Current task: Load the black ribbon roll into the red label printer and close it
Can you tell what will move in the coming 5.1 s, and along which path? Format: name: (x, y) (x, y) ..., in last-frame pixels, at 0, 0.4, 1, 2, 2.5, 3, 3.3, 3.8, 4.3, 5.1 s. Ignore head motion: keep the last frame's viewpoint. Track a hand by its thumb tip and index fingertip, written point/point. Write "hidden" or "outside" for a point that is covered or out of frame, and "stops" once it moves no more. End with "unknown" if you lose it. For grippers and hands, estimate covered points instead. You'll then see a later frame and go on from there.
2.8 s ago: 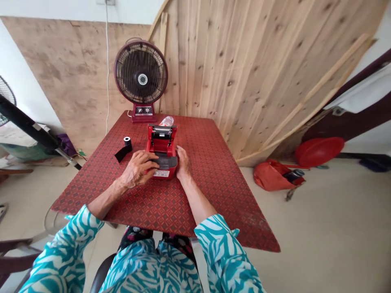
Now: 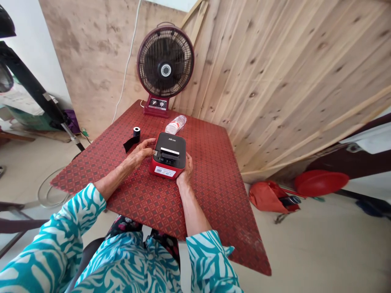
black ribbon roll with white core: hidden (167, 148) (168, 146) hidden hidden (146, 127) (139, 111) (149, 129) stops
left hand: (154, 153)/(157, 141) (155, 153)/(158, 142) (163, 142)/(166, 140) (170, 153)/(171, 157) (173, 153)/(177, 150) (147, 130)/(149, 123) (140, 115)/(139, 108) (147, 131)/(148, 127) (135, 129)/(136, 125) (140, 135)/(137, 131)

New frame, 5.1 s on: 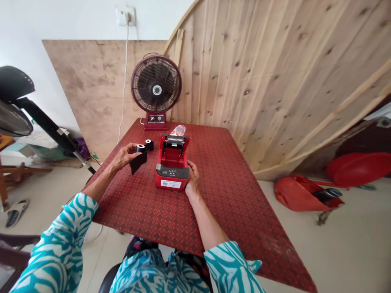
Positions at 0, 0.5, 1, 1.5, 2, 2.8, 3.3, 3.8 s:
black ribbon roll with white core: (141, 151) (163, 156) (171, 157) (170, 158) (172, 161) stops
left hand: (143, 153)/(139, 150) (164, 159)/(166, 151) (171, 162)/(174, 155) (171, 162)/(174, 160) (173, 170)/(173, 163) (172, 173)/(171, 173) (169, 179)/(171, 177) (168, 183)/(172, 178)
right hand: (187, 165)/(185, 161) (187, 165)/(184, 160) (187, 164)/(184, 160) (187, 164)/(184, 159) (187, 164)/(184, 159) (187, 165)/(184, 160) (191, 156)/(189, 152) (193, 150)/(187, 153)

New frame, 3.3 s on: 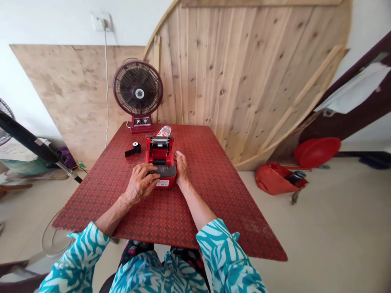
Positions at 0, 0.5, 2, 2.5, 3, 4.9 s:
black ribbon roll with white core: (159, 162) (159, 162) (159, 162) (159, 162) (159, 162) (147, 146)
left hand: (157, 179)/(159, 177) (157, 183)/(160, 178) (148, 169)/(150, 155) (148, 170)/(150, 156) (148, 169)/(150, 156) (145, 151)/(147, 143)

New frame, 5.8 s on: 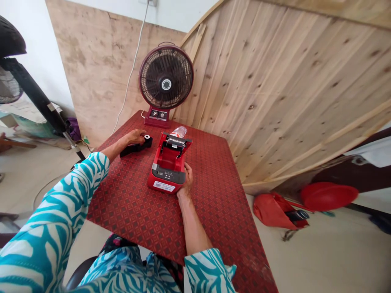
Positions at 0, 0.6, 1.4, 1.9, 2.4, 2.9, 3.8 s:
black ribbon roll with white core: (147, 141) (140, 133) (168, 162) (167, 163) (169, 165) (170, 166) hidden
left hand: (144, 141)/(146, 139) (141, 136)/(140, 131) (169, 165)/(172, 161) (171, 161)/(173, 161) (167, 165)/(167, 168) (168, 177)/(168, 179) (163, 187)/(170, 185)
right hand: (183, 168)/(182, 164) (183, 167)/(181, 162) (183, 166)/(181, 161) (183, 166)/(181, 161) (183, 166)/(181, 162) (183, 167)/(181, 162) (187, 156)/(185, 155)

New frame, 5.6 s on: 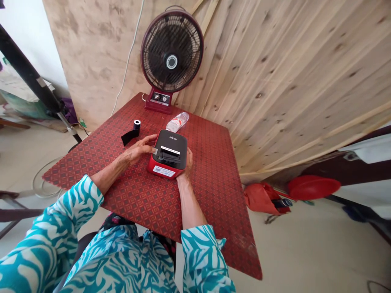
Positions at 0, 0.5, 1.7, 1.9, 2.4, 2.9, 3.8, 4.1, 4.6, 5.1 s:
black ribbon roll with white core: hidden (169, 154) (170, 147) (170, 148) (172, 146) (173, 142) (150, 127) stops
black ribbon roll with white core: (137, 126) (137, 126) (137, 126) (137, 126) (137, 126) (137, 126) (137, 127) (137, 127) (137, 123) (172, 144)
left hand: (154, 151)/(161, 136) (154, 151)/(162, 137) (168, 150)/(170, 150) (169, 151)/(171, 148) (171, 150)/(175, 147) (168, 142)/(174, 138) (148, 124)/(149, 119) (136, 127)/(139, 120) (139, 126)/(135, 122) (171, 150)/(170, 141)

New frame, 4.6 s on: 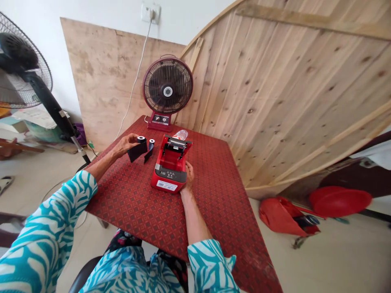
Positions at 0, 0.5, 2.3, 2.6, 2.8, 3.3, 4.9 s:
black ribbon roll with white core: (141, 142) (173, 159) (171, 165) (171, 165) hidden hidden hidden
left hand: (144, 145)/(140, 141) (173, 165)/(171, 157) (168, 182)/(169, 181) (167, 182)/(170, 182) (166, 184)/(171, 183) (159, 155)/(157, 151) (157, 167)/(162, 153)
right hand: (185, 166)/(183, 162) (185, 165)/(182, 161) (189, 158)/(184, 154) unknown

